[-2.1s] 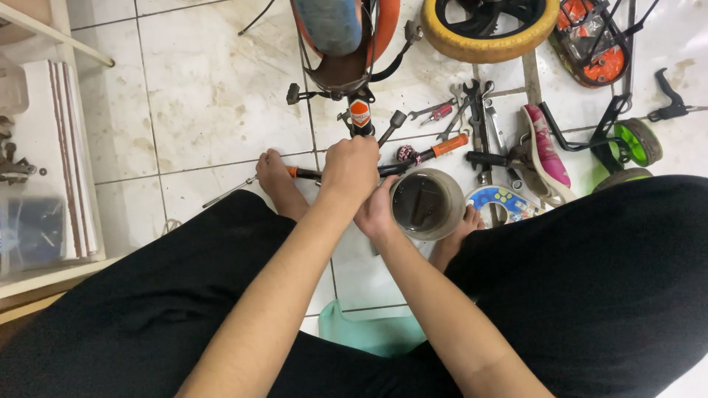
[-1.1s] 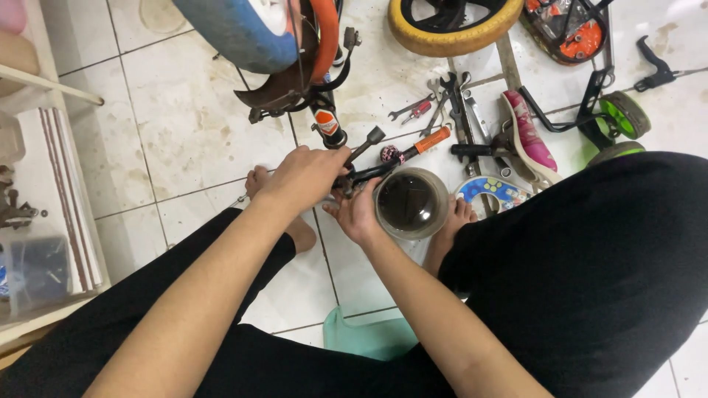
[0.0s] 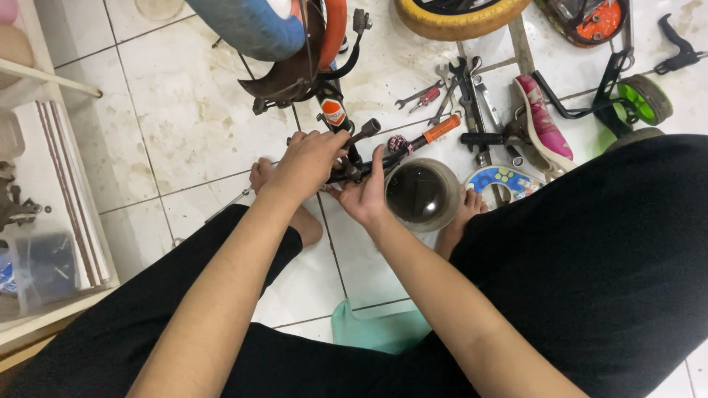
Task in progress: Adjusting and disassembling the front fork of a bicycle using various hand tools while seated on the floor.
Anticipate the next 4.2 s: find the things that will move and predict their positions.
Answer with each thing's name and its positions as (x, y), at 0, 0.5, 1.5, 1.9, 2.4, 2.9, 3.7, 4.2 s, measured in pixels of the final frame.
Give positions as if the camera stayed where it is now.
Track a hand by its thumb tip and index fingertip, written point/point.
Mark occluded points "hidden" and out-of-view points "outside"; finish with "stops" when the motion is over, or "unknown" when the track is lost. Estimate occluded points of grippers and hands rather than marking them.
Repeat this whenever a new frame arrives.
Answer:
Y-shaped socket wrench: (337, 148) (344, 143) (340, 132) (344, 136) (346, 145) (343, 162) (339, 159) (347, 156)
left hand: (344, 153)/(344, 148) (349, 152)/(344, 148) (345, 149)/(336, 156) (341, 163)/(344, 131) (333, 156)/(344, 149) (338, 161)/(343, 166) (353, 172)/(341, 166) (362, 165)/(354, 159)
right hand: (388, 138)/(341, 151) (385, 147)/(345, 163) (391, 146)/(346, 156) (399, 142)/(345, 148) (399, 149)/(347, 155) (403, 145)/(354, 163) (398, 146)/(347, 149) (403, 141)/(349, 150)

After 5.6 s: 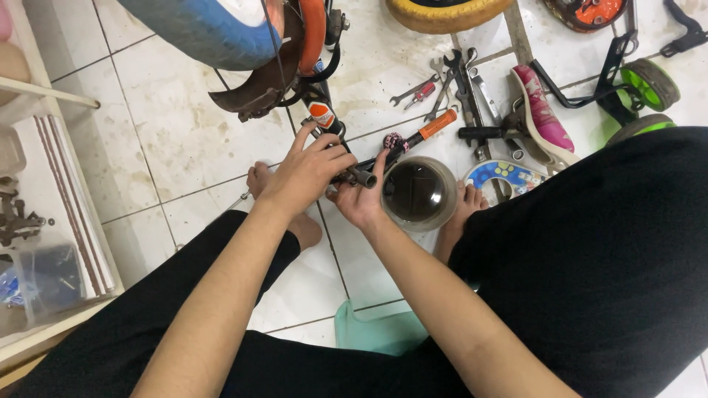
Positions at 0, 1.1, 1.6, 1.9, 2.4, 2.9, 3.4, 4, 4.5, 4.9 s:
Y-shaped socket wrench: (338, 163) (340, 152) (334, 139) (337, 150) (338, 154) (345, 161) (346, 159) (336, 150) (337, 144) (340, 142)
left hand: (345, 173)/(341, 171) (337, 164)/(336, 160) (338, 149)/(328, 162) (339, 161)/(332, 155) (334, 159)/(333, 154) (343, 165)/(337, 160) (355, 166)/(345, 160) (346, 162)/(331, 162) (341, 160)/(324, 165) (343, 148)/(331, 154)
right hand: (396, 139)/(340, 159) (385, 152)/(342, 159) (386, 142)/(346, 153) (387, 142)/(342, 153) (391, 149)/(342, 159) (398, 140)/(341, 157) (390, 145)/(343, 157) (387, 149)/(342, 157) (386, 149)/(347, 160) (391, 138)/(345, 151)

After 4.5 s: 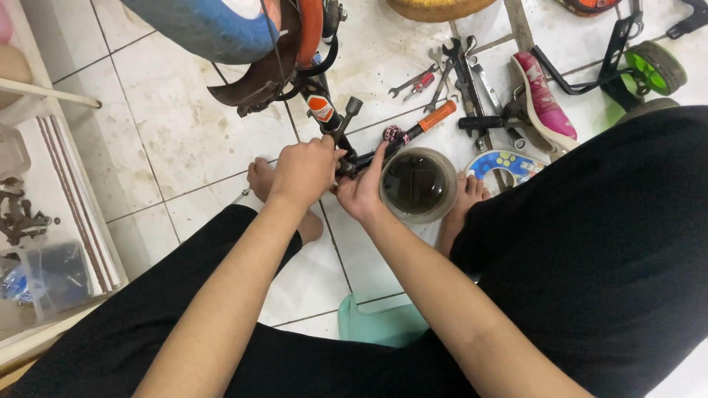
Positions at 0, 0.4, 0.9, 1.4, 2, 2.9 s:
Y-shaped socket wrench: (335, 137) (338, 134) (343, 151) (342, 151) (329, 132) (288, 201)
left hand: (340, 153)/(323, 159) (341, 140)/(329, 147) (337, 156)/(336, 152) (343, 158)/(339, 152) (340, 143)/(328, 162) (285, 192)/(255, 163)
right hand: (385, 141)/(347, 153) (389, 129)/(343, 144) (390, 139)/(347, 155) (387, 140)/(343, 152) (382, 132)/(340, 143) (324, 200)/(343, 199)

